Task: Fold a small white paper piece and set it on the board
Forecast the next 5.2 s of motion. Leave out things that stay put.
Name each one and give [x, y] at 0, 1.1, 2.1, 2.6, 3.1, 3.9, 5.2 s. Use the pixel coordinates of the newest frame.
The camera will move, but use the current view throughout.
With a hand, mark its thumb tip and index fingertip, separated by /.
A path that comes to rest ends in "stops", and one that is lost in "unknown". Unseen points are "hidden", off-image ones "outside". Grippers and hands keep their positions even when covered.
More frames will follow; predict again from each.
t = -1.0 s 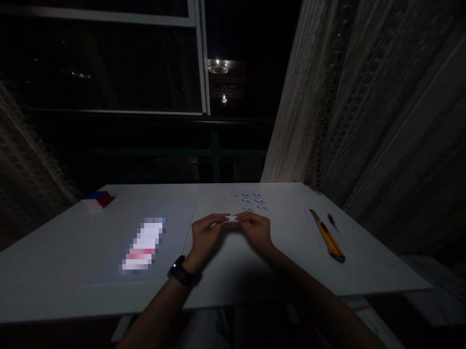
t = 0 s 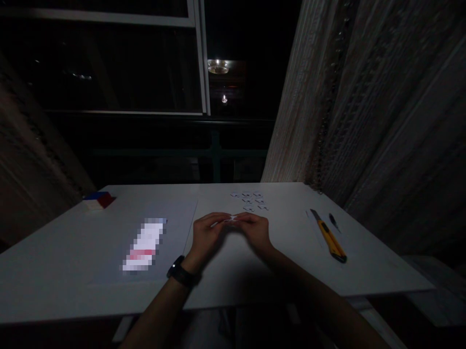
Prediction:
left hand: [228, 220]/[232, 220] [228, 220]/[228, 218] [228, 222]/[231, 219] [229, 222]/[235, 220] [240, 227]/[236, 213] [235, 220]/[238, 216] [236, 215]/[235, 213]
right hand: [233, 221]/[235, 221] [231, 222]/[233, 219] [231, 222]/[233, 219] [232, 220]/[235, 218] [237, 216]/[240, 219] [237, 216]/[243, 213] [237, 215]/[240, 214]

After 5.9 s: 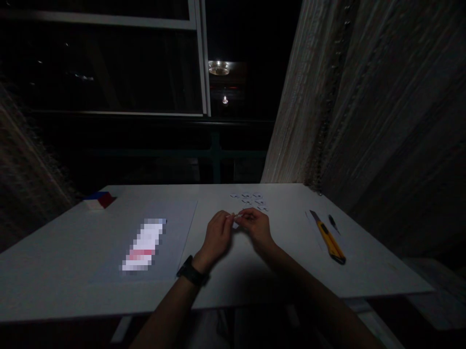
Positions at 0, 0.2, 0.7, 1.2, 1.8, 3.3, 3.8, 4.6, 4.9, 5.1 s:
small white paper piece: [235, 221] [236, 221] [234, 222] [235, 224] [234, 220] [235, 235] [236, 231] [235, 238] stops
left hand: [232, 217]/[233, 226] [233, 217]/[233, 227] [231, 218]/[230, 228] [232, 217]/[231, 228] [229, 217]/[229, 227] [229, 217]/[233, 230] [239, 234]/[245, 231] [236, 228]/[231, 237] [235, 226]/[230, 236] [233, 224]/[231, 234]
right hand: [235, 219]/[240, 215] [235, 218]/[242, 214] [233, 222]/[239, 215] [235, 218]/[243, 213] [232, 223]/[233, 219] [230, 233]/[239, 242] [231, 234]/[236, 243] [231, 232]/[239, 240] [232, 228]/[242, 236] [231, 227]/[238, 236]

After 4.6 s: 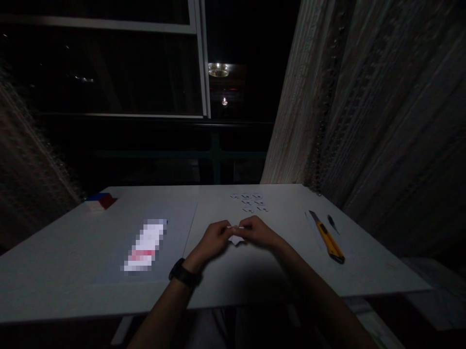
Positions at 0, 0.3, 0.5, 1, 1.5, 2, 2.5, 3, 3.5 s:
left hand: [236, 228]/[232, 237] [236, 227]/[231, 236] [234, 225]/[232, 235] [234, 235]/[235, 238] [236, 239]/[230, 245] [247, 268]/[247, 247] [235, 276]/[241, 263] [243, 271]/[244, 244] [248, 268]/[247, 243]
right hand: [232, 232]/[239, 240] [233, 228]/[242, 236] [232, 227]/[239, 236] [253, 239]/[244, 235] [239, 240]/[245, 245] [278, 214]/[283, 224] [328, 218]/[337, 220] [328, 219]/[333, 220] [325, 221]/[324, 223]

